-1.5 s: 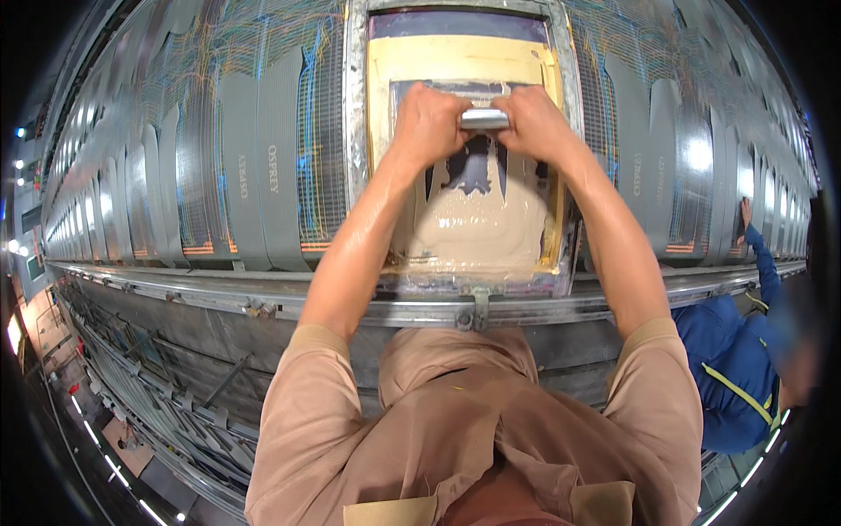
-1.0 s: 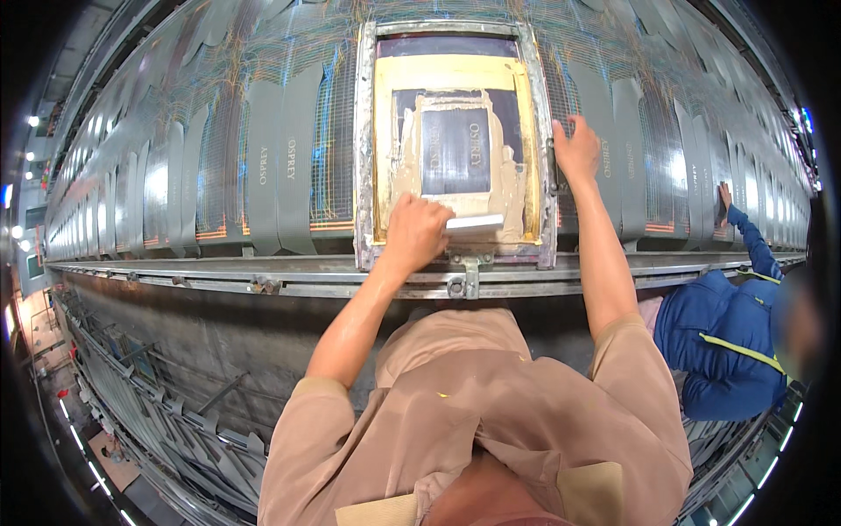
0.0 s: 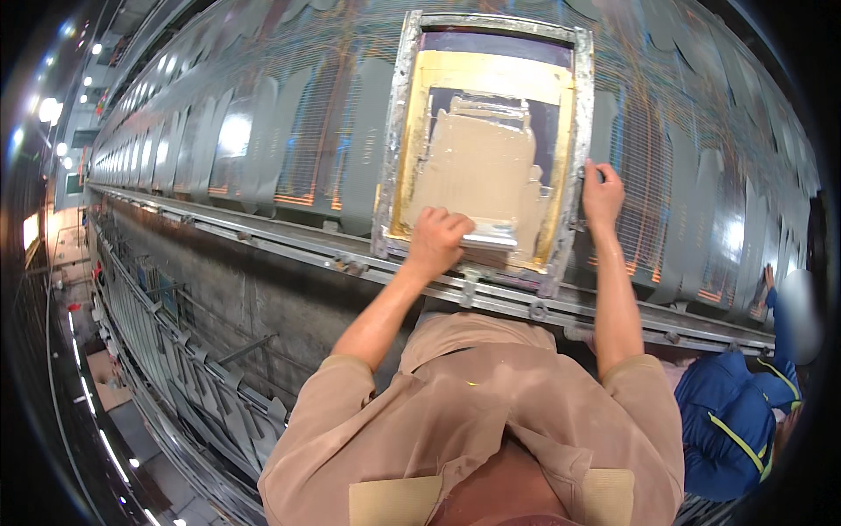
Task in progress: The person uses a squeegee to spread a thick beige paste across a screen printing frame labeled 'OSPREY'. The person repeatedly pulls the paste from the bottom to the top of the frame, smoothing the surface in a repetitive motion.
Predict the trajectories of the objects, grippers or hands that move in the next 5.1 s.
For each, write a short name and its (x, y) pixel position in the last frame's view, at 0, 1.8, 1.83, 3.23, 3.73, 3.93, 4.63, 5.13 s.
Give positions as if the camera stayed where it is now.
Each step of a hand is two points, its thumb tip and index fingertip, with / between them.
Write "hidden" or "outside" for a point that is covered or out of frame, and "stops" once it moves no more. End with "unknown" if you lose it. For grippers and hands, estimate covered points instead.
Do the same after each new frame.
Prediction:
metal-handled squeegee: (478, 238) (498, 105) (497, 108) (484, 211) (474, 224) (484, 135) (458, 218) (482, 174)
left hand: (453, 242)/(469, 228) (482, 115)/(485, 108) (482, 115)/(485, 108) (464, 210)/(468, 202) (450, 217)/(464, 209) (463, 136)/(473, 132) (444, 219)/(450, 213) (466, 181)/(468, 171)
right hand: (587, 159)/(590, 170) (515, 126)/(518, 118) (516, 126)/(518, 118) (490, 229)/(497, 195) (586, 163)/(588, 173) (585, 165)/(587, 175) (570, 158)/(571, 168) (573, 161)/(580, 170)

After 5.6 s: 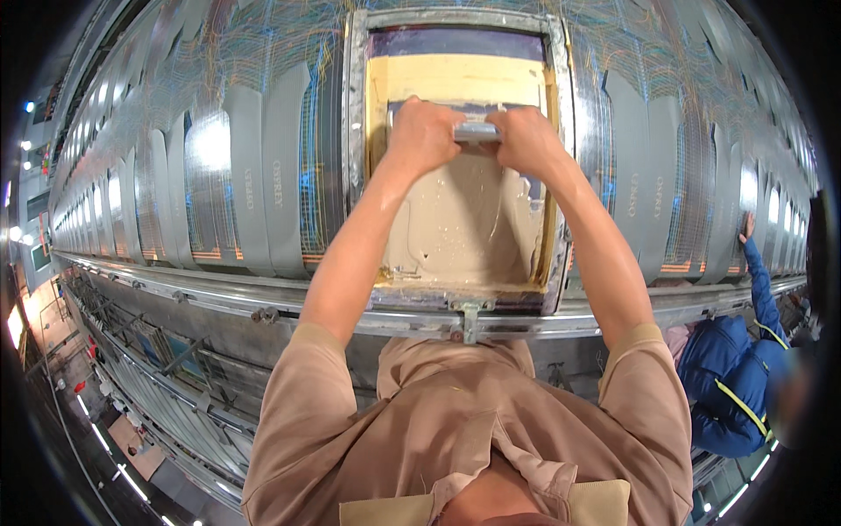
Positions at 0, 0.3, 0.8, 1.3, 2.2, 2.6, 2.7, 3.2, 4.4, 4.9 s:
metal-handled squeegee: (474, 131) (477, 240) (472, 127) (474, 141) (470, 253) (463, 196) (467, 145) (435, 270) (338, 129) (338, 189)
metal screen printing frame: (460, 158) (460, 158) (460, 158) (460, 158) (460, 158) (460, 153) (460, 153) (427, 154) (325, 165) (325, 165)
left hand: (457, 146)/(454, 139) (450, 235)/(458, 228) (453, 146)/(453, 138) (448, 152)/(451, 143) (443, 262)/(450, 250) (437, 199)/(448, 191) (441, 152)/(450, 146) (409, 274)/(420, 261) (322, 142)/(323, 135) (316, 191)/(315, 188)
right hand: (496, 151)/(493, 139) (500, 238)/(491, 230) (492, 145)/(492, 136) (496, 154)/(496, 146) (554, 169)/(572, 155) (579, 160)/(583, 170) (582, 161)/(584, 171) (549, 154)/(550, 162) (354, 143)/(360, 134) (358, 194)/(360, 187)

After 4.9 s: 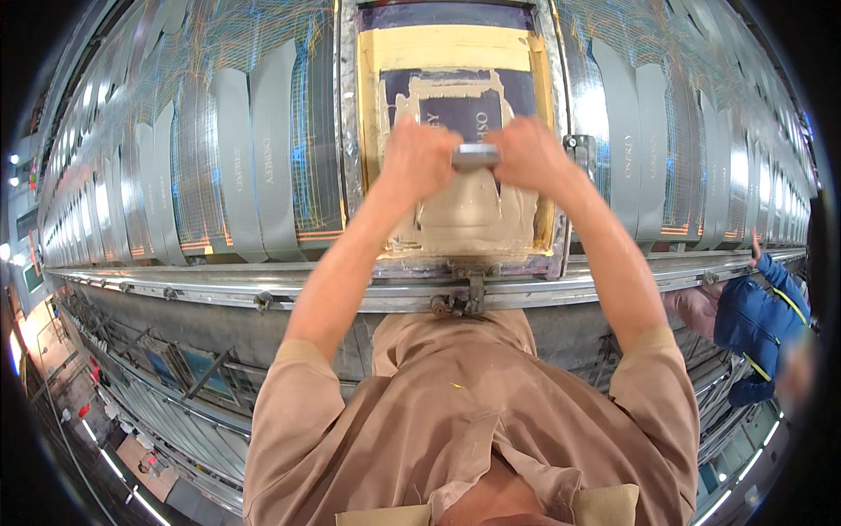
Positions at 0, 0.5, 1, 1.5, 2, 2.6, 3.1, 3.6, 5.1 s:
metal-handled squeegee: (474, 155) (473, 121) (474, 101) (474, 136) (477, 219) (277, 239) (278, 213) (268, 111) (271, 103)
metal screen printing frame: (455, 129) (455, 129) (455, 129) (455, 129) (458, 130) (276, 150) (285, 150) (264, 151) (264, 151)
left hand: (447, 156)/(447, 152) (451, 132)/(450, 128) (448, 111)/(449, 108) (450, 145)/(451, 140) (455, 220)/(460, 208) (271, 245)/(268, 241) (266, 216)/(259, 212) (259, 123)/(255, 121) (258, 118)/(255, 113)
right hand: (498, 163)/(498, 155) (495, 136)/(494, 127) (496, 118)/(495, 109) (493, 147)/(496, 140) (588, 129)/(589, 133) (390, 117)/(397, 134) (388, 124)/(402, 133) (281, 122)/(287, 112) (286, 113)/(290, 103)

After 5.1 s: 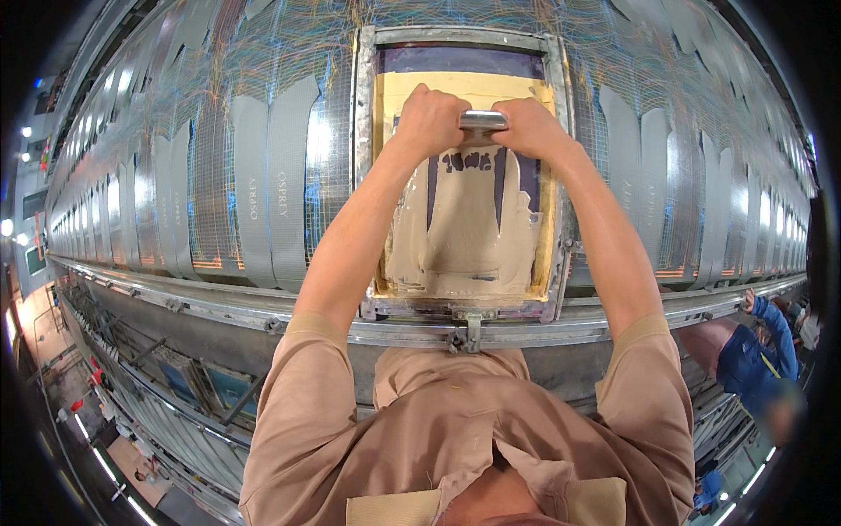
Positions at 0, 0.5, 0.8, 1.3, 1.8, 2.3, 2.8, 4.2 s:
metal-handled squeegee: (480, 121) (479, 250) (481, 258) (332, 243) (297, 276) (283, 135) (289, 227) (290, 135)
metal screen printing frame: (465, 171) (465, 171) (467, 168) (336, 164) (305, 172) (290, 176) stops
left hand: (458, 133)/(458, 126) (452, 245)/(461, 241) (451, 255)/(462, 249) (318, 249)/(318, 241) (280, 276)/(282, 269) (279, 152)/(271, 142) (273, 226)/(271, 222) (281, 146)/(273, 140)
right hand: (497, 138)/(499, 128) (494, 255)/(495, 235) (592, 175)/(597, 179) (449, 159)/(455, 167) (395, 157)/(406, 165) (291, 150)/(302, 132) (307, 234)/(299, 219) (300, 144)/(306, 132)

